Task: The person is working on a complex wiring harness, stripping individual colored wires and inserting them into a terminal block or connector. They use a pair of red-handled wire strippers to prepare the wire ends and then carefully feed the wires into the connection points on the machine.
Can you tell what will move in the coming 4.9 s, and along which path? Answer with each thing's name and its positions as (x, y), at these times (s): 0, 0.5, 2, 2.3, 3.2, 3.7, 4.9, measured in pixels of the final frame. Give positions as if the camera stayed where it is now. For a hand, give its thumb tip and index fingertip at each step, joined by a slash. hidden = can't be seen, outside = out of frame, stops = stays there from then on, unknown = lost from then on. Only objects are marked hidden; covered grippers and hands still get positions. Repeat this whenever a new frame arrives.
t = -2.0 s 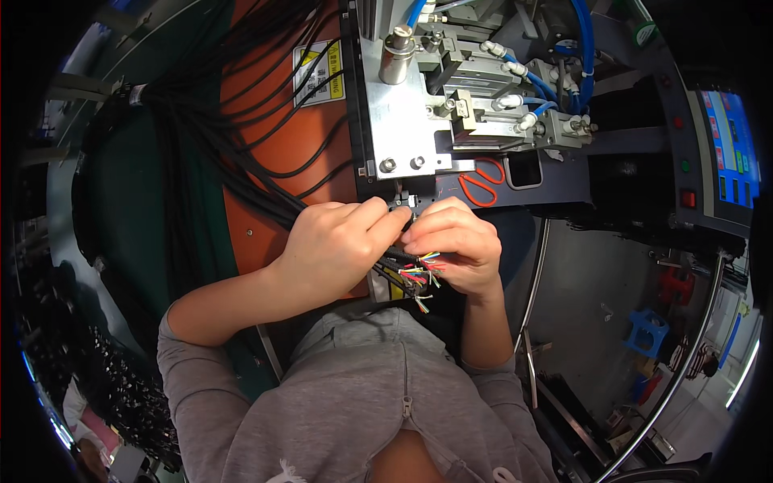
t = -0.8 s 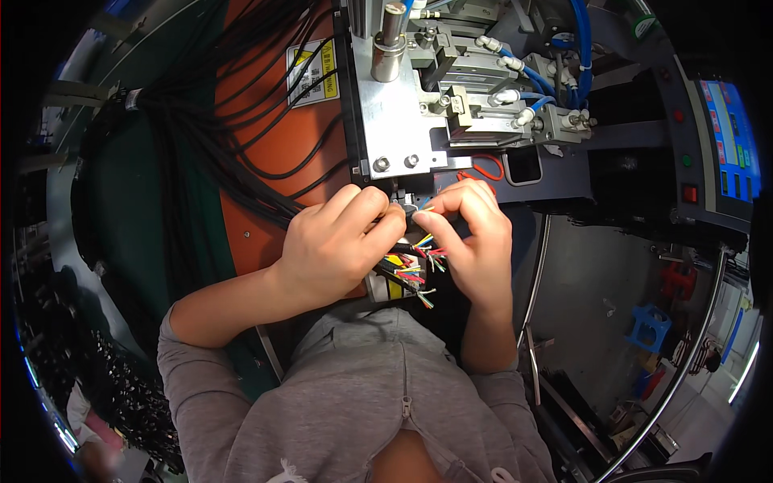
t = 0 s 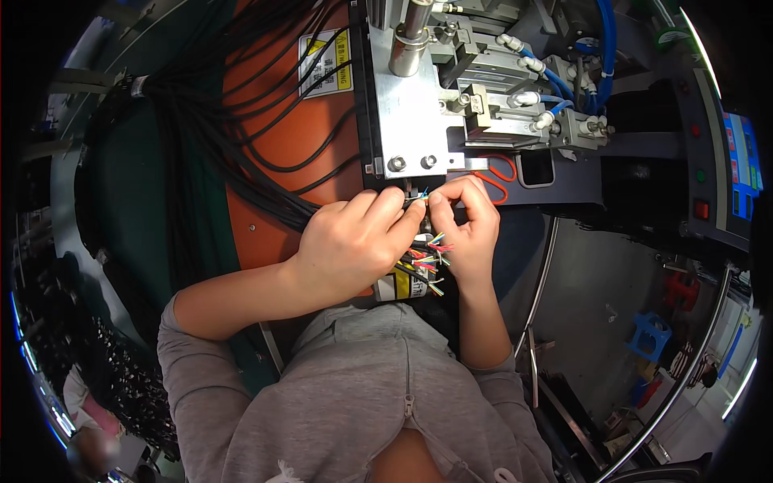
left hand: (390, 219)/(417, 201) (391, 217)/(404, 198) (392, 232)/(404, 218) (395, 227)/(426, 207) (382, 220)/(393, 204) (413, 245)/(438, 211) (394, 236)/(423, 213)
right hand: (434, 197)/(436, 199) (433, 193)/(441, 191) (431, 219)/(441, 214) (438, 201)/(443, 198) (427, 190)/(434, 194) (433, 244)/(444, 233) (446, 212)/(450, 209)

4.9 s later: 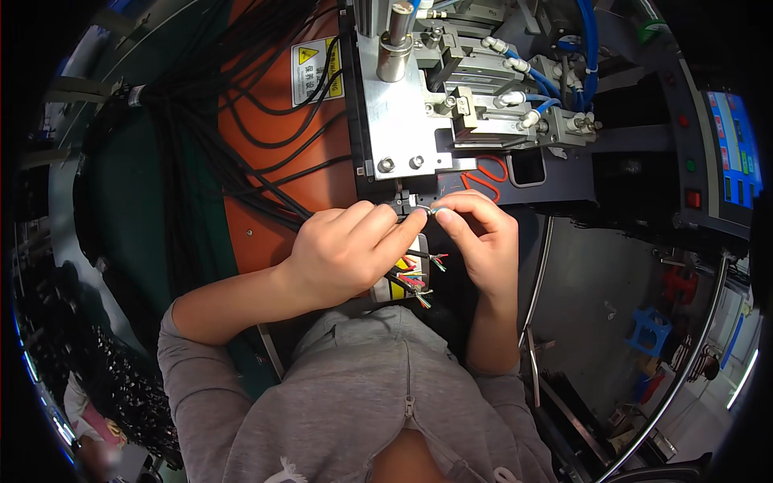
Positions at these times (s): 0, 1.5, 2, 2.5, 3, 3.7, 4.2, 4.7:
left hand: (386, 238)/(413, 214) (398, 233)/(412, 202) (396, 221)/(402, 207) (390, 229)/(391, 222) (387, 225)/(388, 225) (385, 229)/(398, 206) (387, 222)/(400, 204) (361, 224)/(366, 209)
right hand: (436, 213)/(440, 210) (423, 226)/(431, 213) (416, 220)/(429, 207) (425, 213)/(440, 211) (422, 225)/(436, 223) (425, 203)/(429, 205) (423, 194)/(423, 196) (425, 209)/(428, 194)

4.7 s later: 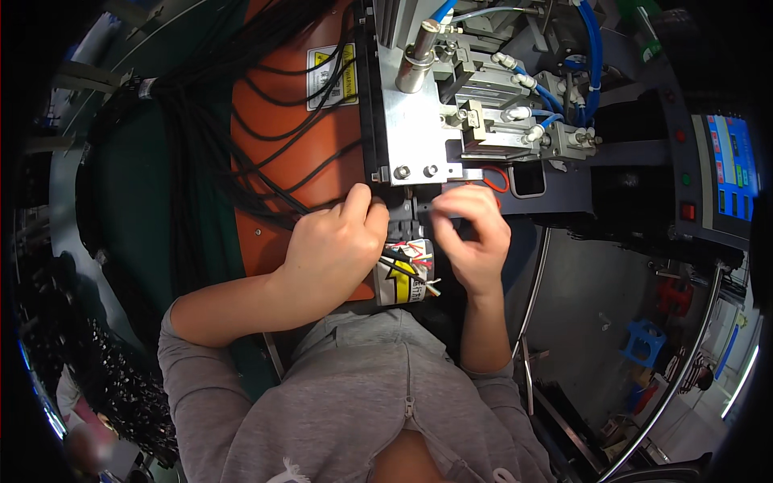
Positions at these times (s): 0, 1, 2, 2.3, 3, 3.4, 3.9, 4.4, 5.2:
bundle of black cables with colored wire ends: (271, 198) (278, 184) (280, 200) (279, 203) (275, 196) (279, 188) (280, 184) (278, 191) (276, 195)
left hand: (369, 228)/(374, 214) (406, 243)/(404, 228) (396, 239)/(416, 218) (389, 234)/(406, 211) (368, 230)/(379, 207) (404, 248)/(429, 218) (408, 234)/(399, 223) (389, 236)/(410, 216) (390, 225)/(414, 207)
right hand: (431, 216)/(435, 202) (417, 233)/(437, 224) (436, 209)/(439, 204) (429, 208)/(436, 213) (424, 209)/(430, 199) (424, 237)/(441, 229) (417, 220)/(434, 210) (432, 225)/(441, 222) (429, 205)/(428, 213)

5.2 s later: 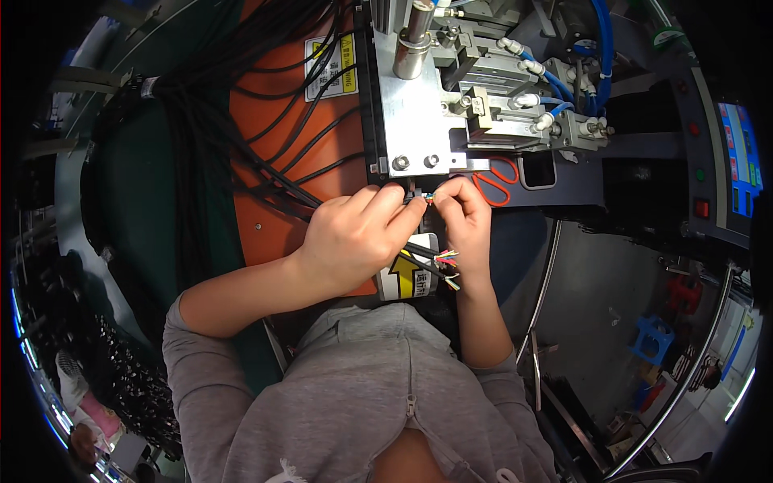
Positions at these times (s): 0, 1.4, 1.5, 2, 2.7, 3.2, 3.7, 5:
bundle of black cables with colored wire ends: (278, 188) (284, 172) (283, 172) (279, 181) (281, 188) (280, 184) (277, 183) (282, 176)
left hand: (395, 217)/(419, 200) (413, 238)/(415, 216) (411, 241)/(415, 219) (399, 228)/(395, 225) (392, 225)/(416, 203) (395, 217)/(417, 200) (380, 225)/(388, 204) (402, 230)/(419, 214)
right hand: (436, 197)/(435, 205) (419, 238)/(447, 228) (417, 237)/(453, 222) (427, 211)/(444, 207) (436, 197)/(441, 201) (434, 199)/(438, 201) (435, 199)/(445, 195) (439, 223)/(446, 226)

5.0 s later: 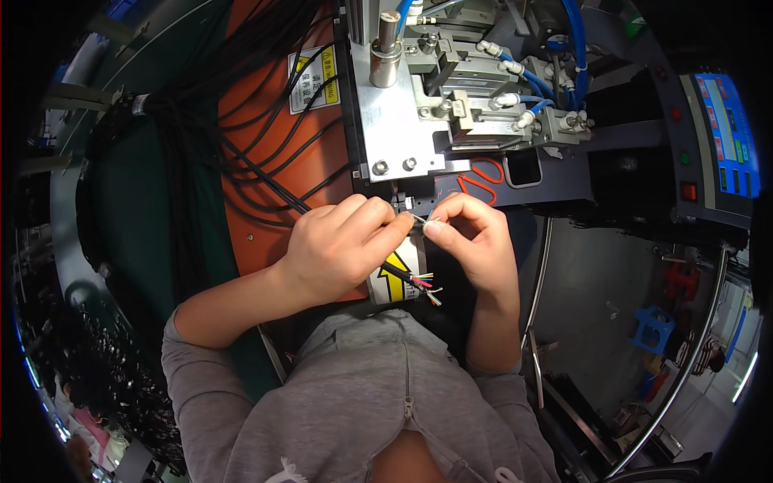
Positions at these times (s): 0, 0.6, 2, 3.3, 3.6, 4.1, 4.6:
left hand: (389, 235)/(405, 218) (380, 225)/(405, 206) (392, 230)/(396, 211) (382, 228)/(399, 208) (386, 224)/(400, 208) (359, 225)/(363, 204) (404, 239)/(396, 231)
right hand: (425, 226)/(432, 229) (422, 202)/(427, 206) (407, 218)/(426, 208) (422, 203)/(427, 207) (419, 201)/(421, 206) (421, 258)/(425, 230) (411, 227)/(424, 213)

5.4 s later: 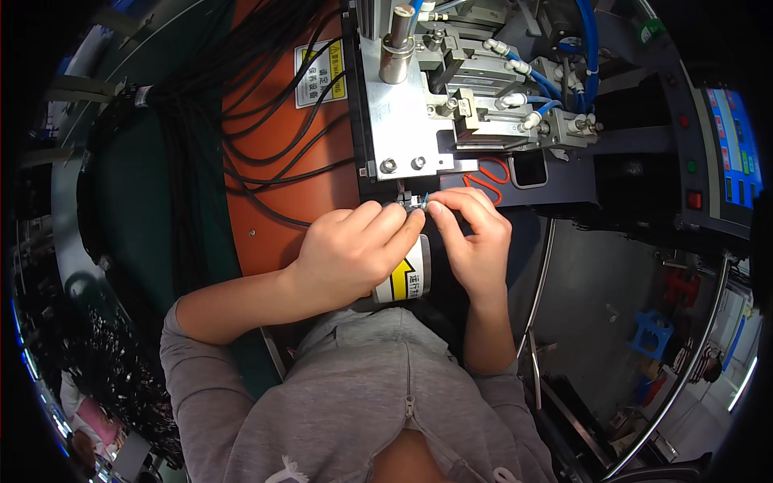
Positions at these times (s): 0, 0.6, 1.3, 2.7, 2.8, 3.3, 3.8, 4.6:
bundle of black cables with colored wire ends: (263, 203) (258, 204) (198, 139) (246, 189) (252, 188) (266, 193) (271, 188) (275, 193)
left hand: (391, 235)/(418, 213) (389, 223)/(399, 208) (324, 216)/(337, 194) (364, 241)/(391, 220) (375, 238)/(404, 219) (396, 251)/(410, 224) (409, 241)/(412, 222) (402, 244)/(409, 220)
right hand: (433, 204)/(437, 199) (427, 198)/(425, 205) (464, 182)/(465, 185) (480, 243)/(429, 243) (434, 245)/(431, 217) (418, 248)/(435, 232) (421, 231)/(433, 219) (431, 218)/(449, 219)

